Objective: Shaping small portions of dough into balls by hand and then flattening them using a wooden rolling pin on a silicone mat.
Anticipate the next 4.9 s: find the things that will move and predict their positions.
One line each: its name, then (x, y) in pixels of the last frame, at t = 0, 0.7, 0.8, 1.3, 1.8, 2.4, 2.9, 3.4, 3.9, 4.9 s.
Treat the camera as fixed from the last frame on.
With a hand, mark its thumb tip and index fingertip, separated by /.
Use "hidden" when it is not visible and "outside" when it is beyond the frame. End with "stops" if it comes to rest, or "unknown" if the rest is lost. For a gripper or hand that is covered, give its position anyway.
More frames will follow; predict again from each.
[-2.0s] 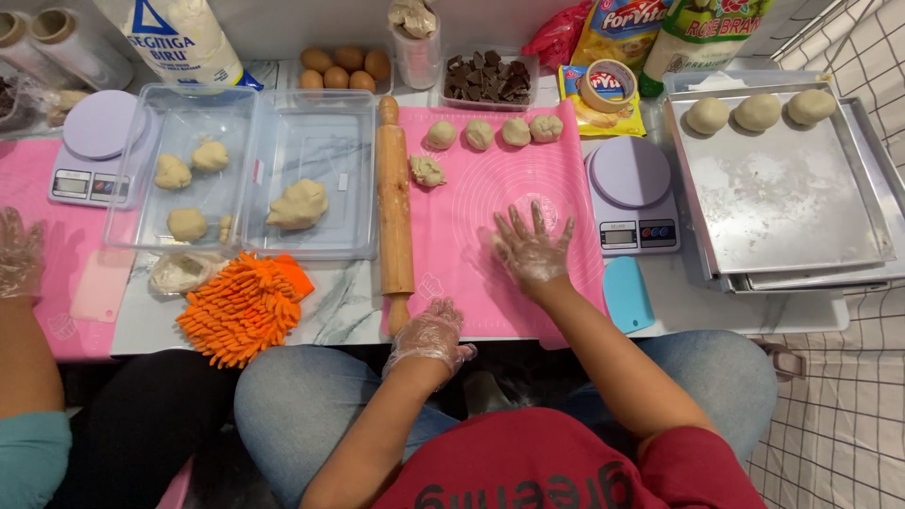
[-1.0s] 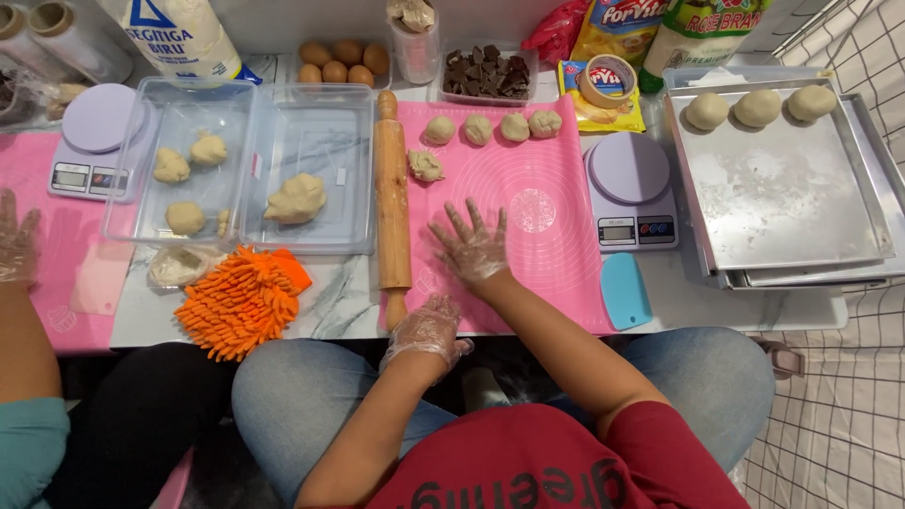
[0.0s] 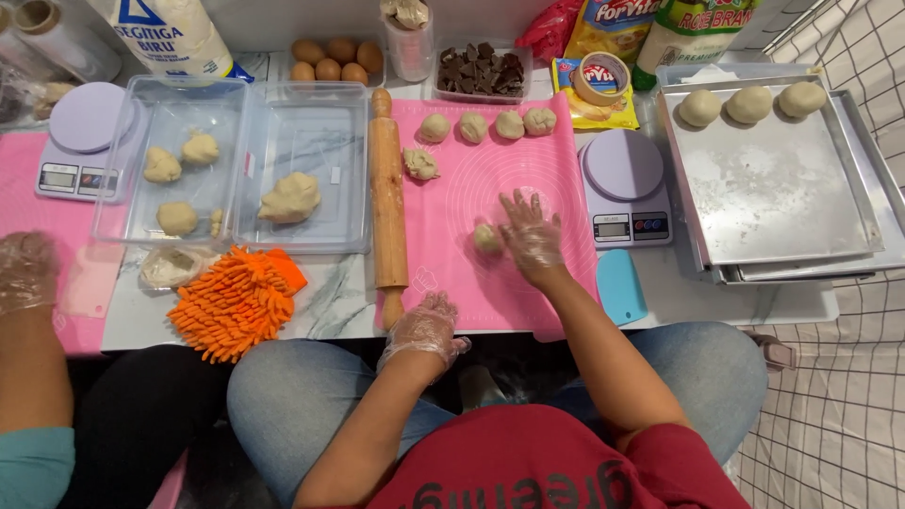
right hand: (499, 228)/(501, 196) (479, 259)/(478, 243) (487, 258)/(492, 243) (485, 245)/(488, 241) (458, 257)/(448, 230) (448, 266)/(447, 232) (464, 270)/(472, 232) (483, 262)/(482, 225) (473, 236)/(484, 202) (459, 231)/(460, 198)

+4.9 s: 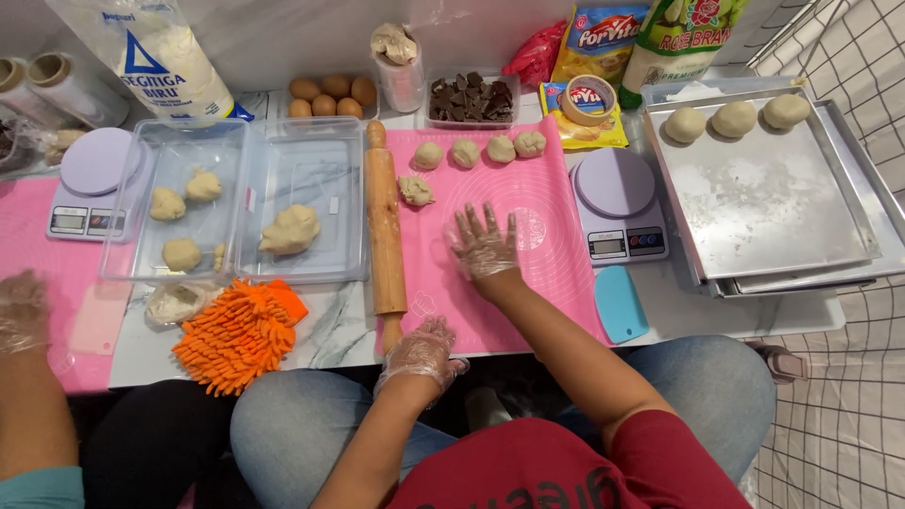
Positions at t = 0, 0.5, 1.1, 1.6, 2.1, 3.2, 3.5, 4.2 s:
left hand: (460, 365)/(450, 335) (457, 367)/(447, 336) (460, 366)/(449, 333) (459, 365)/(447, 331) (459, 365)/(450, 332) (498, 374)/(509, 359) (495, 349)/(476, 333) (463, 353)/(442, 307)
right hand: (454, 254)/(454, 221) (431, 270)/(422, 240) (438, 272)/(429, 239) (431, 299)/(431, 263) (455, 300)/(455, 265) (532, 286)/(533, 237) (464, 257)/(462, 221) (436, 291)/(430, 258)

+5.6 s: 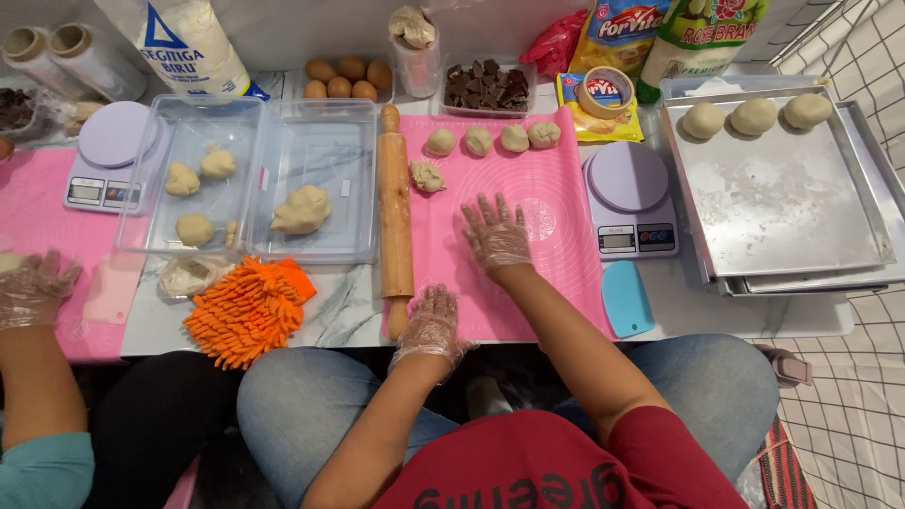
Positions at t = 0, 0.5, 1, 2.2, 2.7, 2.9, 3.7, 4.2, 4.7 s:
wooden rolling pin: (394, 216) (394, 216) (395, 216) (473, 270) (473, 266) (478, 272) (476, 269) (458, 244) (470, 264)
small dough portion: hidden hidden (491, 265) hidden hidden hidden hidden (477, 247) (481, 259)
left hand: (466, 343)/(450, 295) (461, 316)/(449, 298) (423, 270)/(373, 256) (441, 325)/(439, 274) (439, 313)/(441, 274) (443, 321)/(445, 282) (462, 276)/(432, 241) (438, 209)/(405, 182) (464, 255)/(433, 224)
right hand: (462, 234)/(460, 208) (446, 262)/(441, 231) (564, 252)/(568, 210) (498, 236)/(492, 223) (500, 247)/(490, 227) (515, 267)/(505, 241) (501, 258)/(491, 230) (467, 247)/(460, 195) (482, 252)/(474, 223)

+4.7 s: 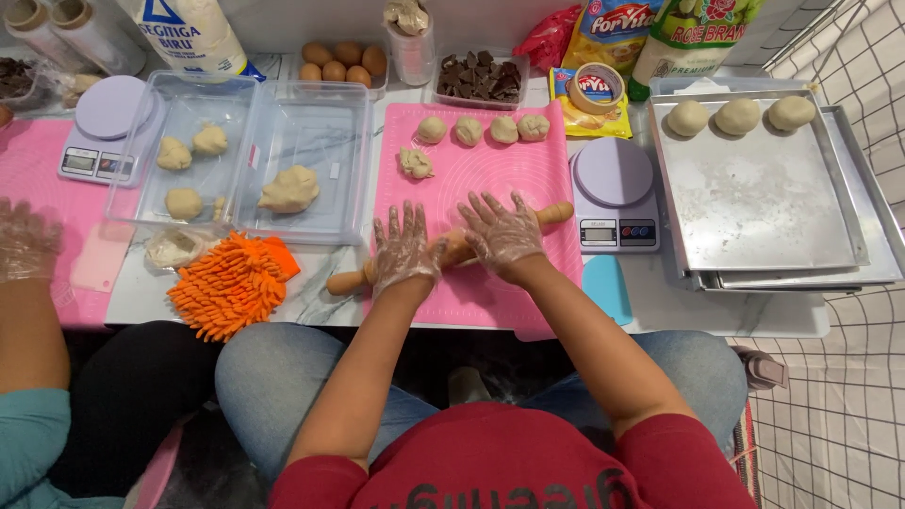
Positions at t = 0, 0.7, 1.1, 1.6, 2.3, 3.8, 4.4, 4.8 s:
wooden rolling pin: (452, 247) (460, 276) (445, 232) (448, 238) (457, 266) (439, 232) stops
left hand: (447, 239)/(419, 208) (467, 304)/(438, 259) (441, 212)/(411, 181) (443, 223)/(417, 188) (459, 287)/(435, 245) (421, 227)/(413, 231) stops
right hand: (463, 236)/(458, 208) (489, 303)/(483, 264) (447, 207)/(449, 176) (450, 234)/(456, 193) (474, 298)/(478, 242) (455, 241)/(455, 229) (449, 246)/(450, 225) (473, 257)/(463, 244)

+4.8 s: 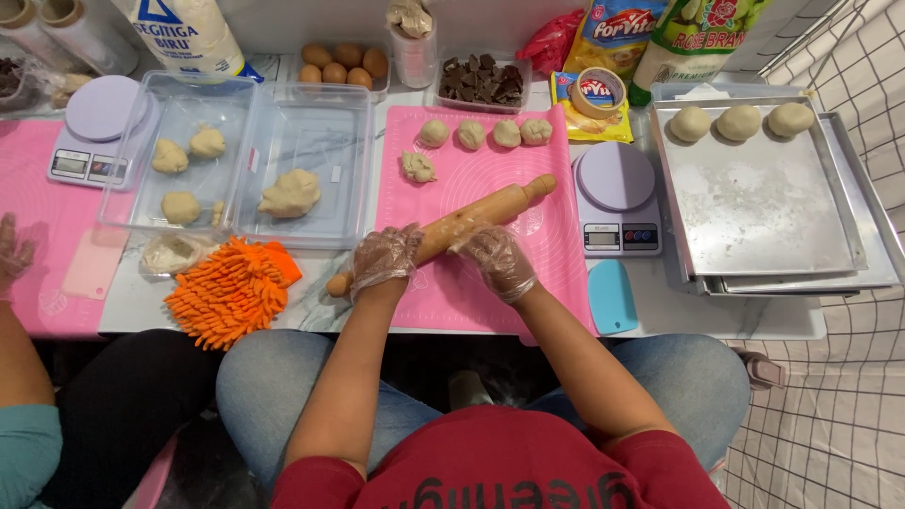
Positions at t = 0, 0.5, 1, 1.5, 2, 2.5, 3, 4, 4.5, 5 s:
wooden rolling pin: (444, 233) (443, 231) (438, 218) (440, 222) (417, 176) (385, 192) (385, 201) stops
left hand: (426, 226)/(411, 235) (425, 266)/(417, 223) (414, 239)/(401, 220) (419, 255)/(415, 218) (417, 248)/(394, 207) (402, 245)/(381, 206) (399, 246)/(386, 211) (474, 292)/(459, 245) stops
right hand: (472, 258)/(463, 244) (480, 277)/(472, 266) (466, 275)/(465, 262) (456, 277)/(454, 263) (454, 275)/(452, 263) (456, 273)/(454, 262) (458, 273)/(457, 261) (510, 92)/(509, 84) (502, 88)/(498, 88) (509, 73)/(510, 68)

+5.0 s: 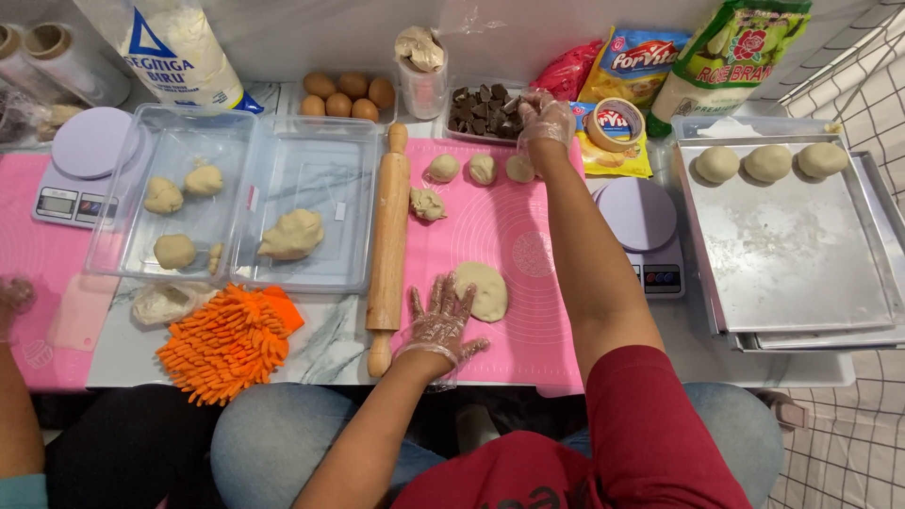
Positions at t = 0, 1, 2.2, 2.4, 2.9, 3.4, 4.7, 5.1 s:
left hand: (488, 340)/(472, 285) (495, 345)/(479, 288) (493, 332)/(455, 273) (489, 331)/(456, 273) (487, 335)/(456, 272) (484, 338)/(456, 270) (493, 334)/(478, 280) (483, 330)/(480, 278)
right hand: (523, 104)/(524, 99) (471, 121)/(483, 104) (485, 280)/(485, 266) (479, 295)/(483, 277) (479, 289)/(478, 263) (475, 292)/(465, 269) (491, 288)/(485, 267) (477, 282)/(474, 268)

